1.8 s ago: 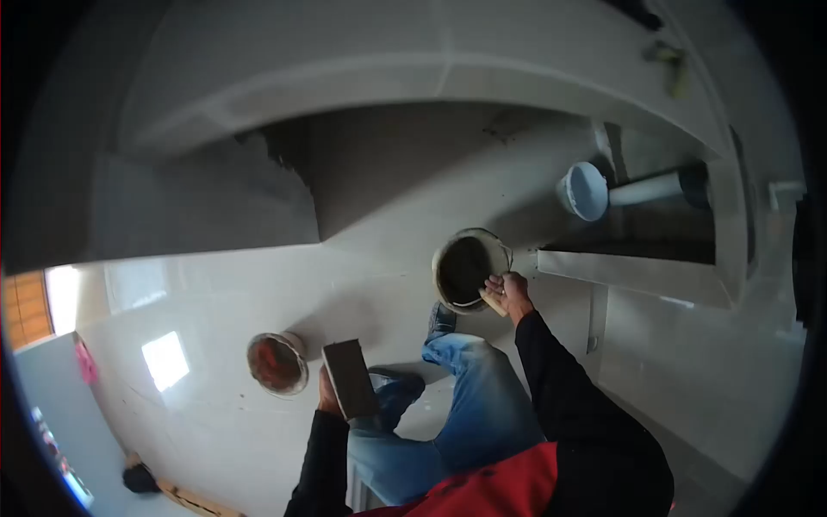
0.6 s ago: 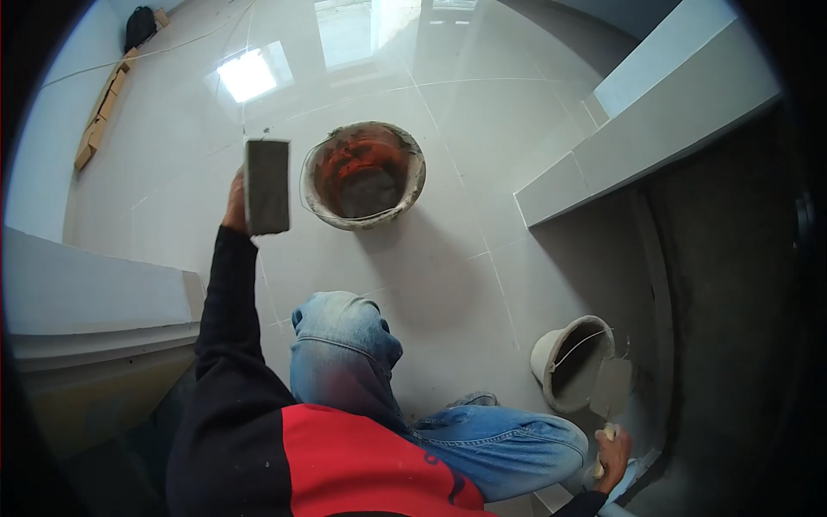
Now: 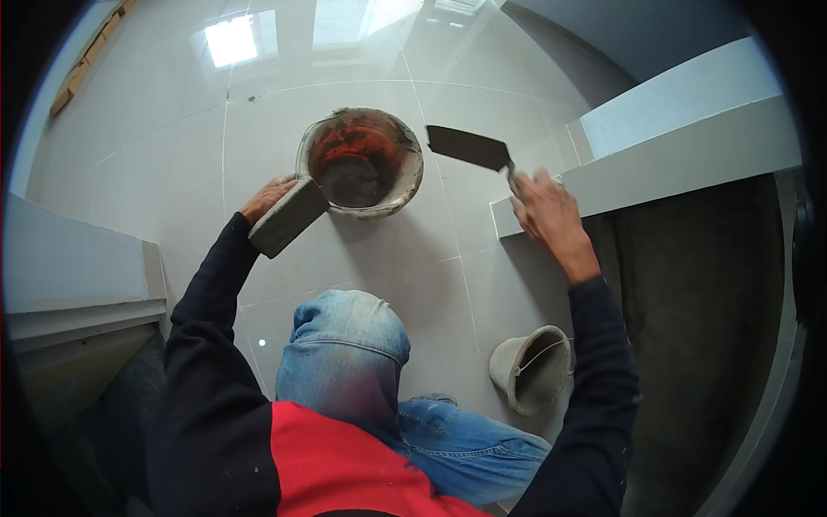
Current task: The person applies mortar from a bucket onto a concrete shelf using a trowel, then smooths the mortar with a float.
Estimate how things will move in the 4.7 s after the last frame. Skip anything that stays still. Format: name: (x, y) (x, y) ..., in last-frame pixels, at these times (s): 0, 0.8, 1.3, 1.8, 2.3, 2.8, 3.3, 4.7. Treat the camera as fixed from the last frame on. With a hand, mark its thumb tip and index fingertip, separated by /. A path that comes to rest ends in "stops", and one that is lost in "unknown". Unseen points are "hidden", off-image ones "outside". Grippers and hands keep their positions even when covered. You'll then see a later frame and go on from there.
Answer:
steel trowel with wooden handle: (476, 150) (396, 177) (368, 197) (367, 167) (368, 98) (420, 151) (416, 126) (766, 354)
rectangular mortar-covered float: (289, 217) (288, 237) (287, 237) (255, 240) (264, 153) (329, 87) (325, 88) (726, 315)
orange mortar bucket: (360, 163) (363, 188) (368, 182) (297, 140) stops
left hand: (300, 197)/(312, 188) (309, 190)/(314, 196) (307, 190)/(298, 200) (261, 207)/(265, 209) (246, 135)/(277, 125) (341, 96)/(363, 84) (330, 87)/(372, 78) (766, 262)/(754, 288)
right hand: (519, 200)/(524, 185) (405, 199)/(411, 191) (366, 236)/(368, 238) (386, 209)/(379, 223) (350, 214)/(371, 186) (431, 235)/(449, 213) (512, 238)/(464, 266) (724, 435)/(732, 422)

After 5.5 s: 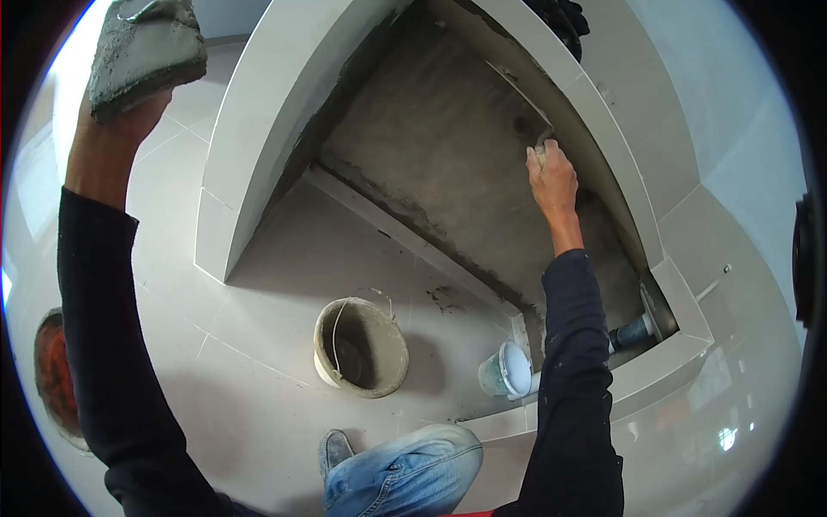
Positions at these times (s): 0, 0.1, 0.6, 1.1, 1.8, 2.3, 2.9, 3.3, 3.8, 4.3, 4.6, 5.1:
steel trowel with wooden handle: (523, 100) (522, 89) (558, 126) (571, 124) (526, 86) (482, 144) (345, 123) (440, 53) (505, 67) (497, 65) (541, 93) (541, 109)
rectangular mortar-covered float: (146, 49) (152, 58) (143, 69) (149, 75) (154, 84) (193, 80) (199, 31) (294, 148) (220, 104) (204, 107) (180, 99) (169, 102)
left hand: (156, 52)/(153, 18) (148, 55)/(150, 25) (128, 52)/(154, 24) (126, 62)/(153, 37) (127, 68)/(154, 46) (150, 50)/(182, 40) outside (251, 67)/(278, 96) (189, 57)/(222, 56) (174, 73)/(202, 64) (154, 65)/(182, 53) (143, 70)/(170, 58)
right hand: (531, 151)/(545, 148) (529, 134)/(543, 132) (543, 152)/(556, 153) (555, 166)/(568, 168) (524, 127)/(539, 130) (485, 239)/(504, 230) (380, 245)/(408, 232) (433, 161)/(460, 157) (502, 97)/(515, 102) (493, 92)/(507, 98) (520, 135)/(533, 140) (524, 143)/(538, 151)

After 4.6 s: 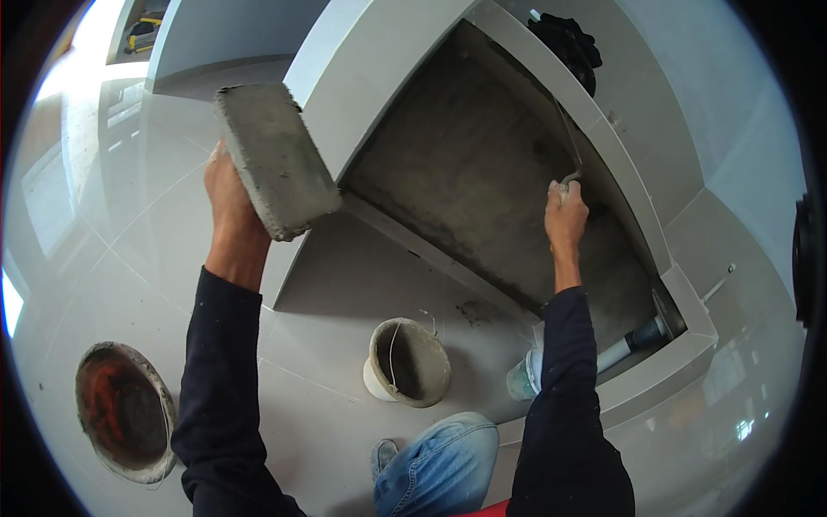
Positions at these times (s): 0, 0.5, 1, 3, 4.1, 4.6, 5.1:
steel trowel with wooden handle: (569, 140) (568, 153) (570, 141) hidden (130, 429) (147, 460) (133, 455)
rectangular mortar-covered float: (278, 160) (261, 160) (257, 157) hidden (116, 464) (116, 485) (115, 480)
orange mortar bucket: (127, 412) (127, 412) (127, 412) (127, 412) (124, 433) (121, 453) (121, 436)
left hand: (245, 125)/(270, 112) (229, 127)/(252, 114) (220, 125)/(243, 110) unknown

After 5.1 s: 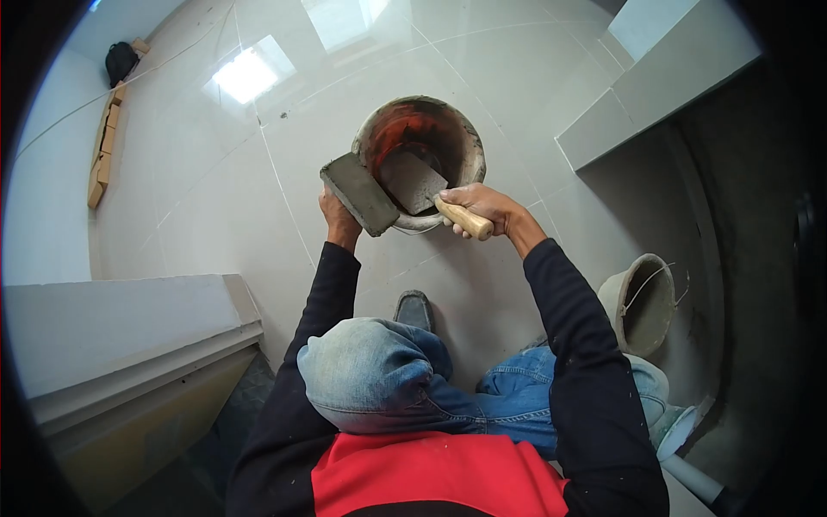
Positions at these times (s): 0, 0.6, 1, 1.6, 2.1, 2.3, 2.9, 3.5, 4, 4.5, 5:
steel trowel with wooden handle: (416, 184) (415, 120) (442, 161) (440, 119) (502, 90) (494, 120) (459, 144) (480, 82) (519, 76) (770, 160) hidden
rectangular mortar-covered float: (360, 194) (353, 161) (385, 145) (382, 143) (359, 113) (363, 97) (370, 112) (385, 143) (418, 154) (382, 166) (340, 156)
orange mortar bucket: (419, 163) (404, 172) stops
left hand: (326, 173)/(346, 170) (334, 152)/(348, 138) (372, 132)/(392, 120) (362, 127)/(380, 118) (329, 99)/(354, 90) (326, 90)/(348, 79) (346, 95)/(366, 89) (388, 112)/(389, 108) (405, 106)/(418, 107) (360, 151)/(393, 142) (359, 147)/(360, 127)
right hand: (441, 191)/(441, 208) (448, 216)/(450, 188) (479, 226)/(486, 197) (521, 182)/(500, 200) (544, 194)/(546, 173) (558, 199)/(569, 167) (517, 194)/(525, 169) (558, 178)/(558, 156) (579, 132)/(588, 105) (770, 221)/(780, 211) unknown

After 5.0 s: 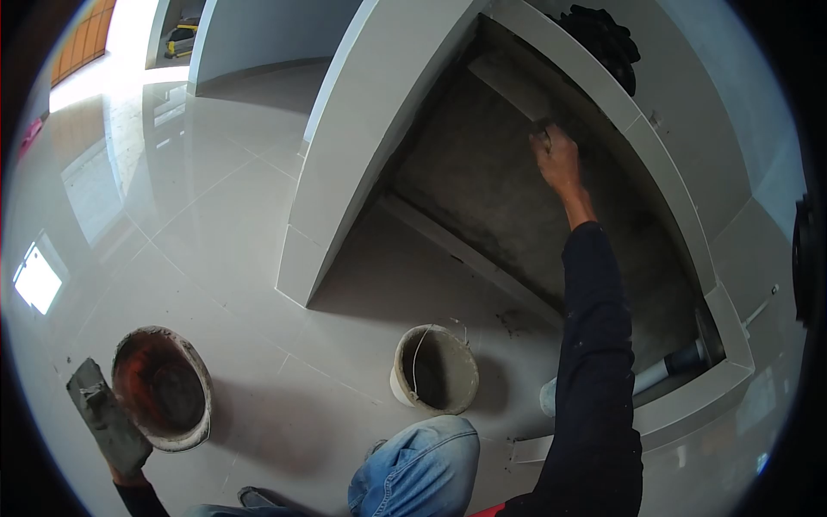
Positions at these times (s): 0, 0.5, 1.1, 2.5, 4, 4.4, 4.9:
steel trowel with wooden handle: (514, 90) (554, 93) (518, 83) (289, 388) (544, 112) (578, 118) (566, 110)
rectangular mortar-covered float: (109, 417) (95, 414) (191, 422) (179, 286) (229, 372) (217, 367) (233, 365)
left hand: (116, 404)/(108, 387) (88, 396)/(85, 370) (150, 400)/(171, 387) (148, 253)/(173, 252) (202, 320)/(222, 318) (193, 319)/(212, 315) (204, 316)/(225, 315)
right hand: (534, 135)/(543, 130) (555, 111)/(564, 126) (532, 126)/(542, 135) (346, 377)/(346, 349) (549, 138)/(560, 145) (587, 144)/(596, 162) (568, 137)/(578, 144)

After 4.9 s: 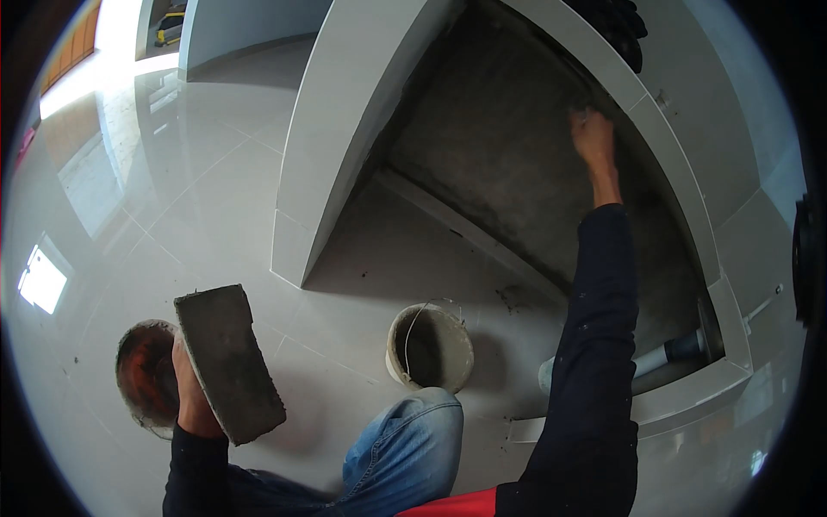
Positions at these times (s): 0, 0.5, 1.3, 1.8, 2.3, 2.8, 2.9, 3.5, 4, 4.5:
steel trowel with wooden handle: (569, 88) (565, 93) (554, 92) (566, 215) (175, 354) (156, 355) (156, 363) (153, 370) (150, 346) (151, 359)
rectangular mortar-covered float: (230, 364) (230, 356) (232, 356) (119, 348) (126, 408) (133, 392) (133, 396) stops
left hand: (198, 320)/(219, 315) (204, 311)/(225, 308) (208, 315)/(227, 311) (90, 325)/(110, 300) (104, 395)/(110, 387) (114, 385)/(119, 383) (131, 386)/(123, 384) (124, 386)/(126, 391) (116, 384)/(125, 392) (112, 385)/(126, 394)
right hand: (571, 117)/(581, 123) (574, 139)/(581, 147) (558, 110)/(570, 116) (538, 224)/(532, 228) (216, 365)/(215, 354) (176, 378)/(178, 375) (176, 387)/(178, 384) (170, 397)/(172, 392) (173, 378)/(175, 372) (171, 391)/(175, 387)

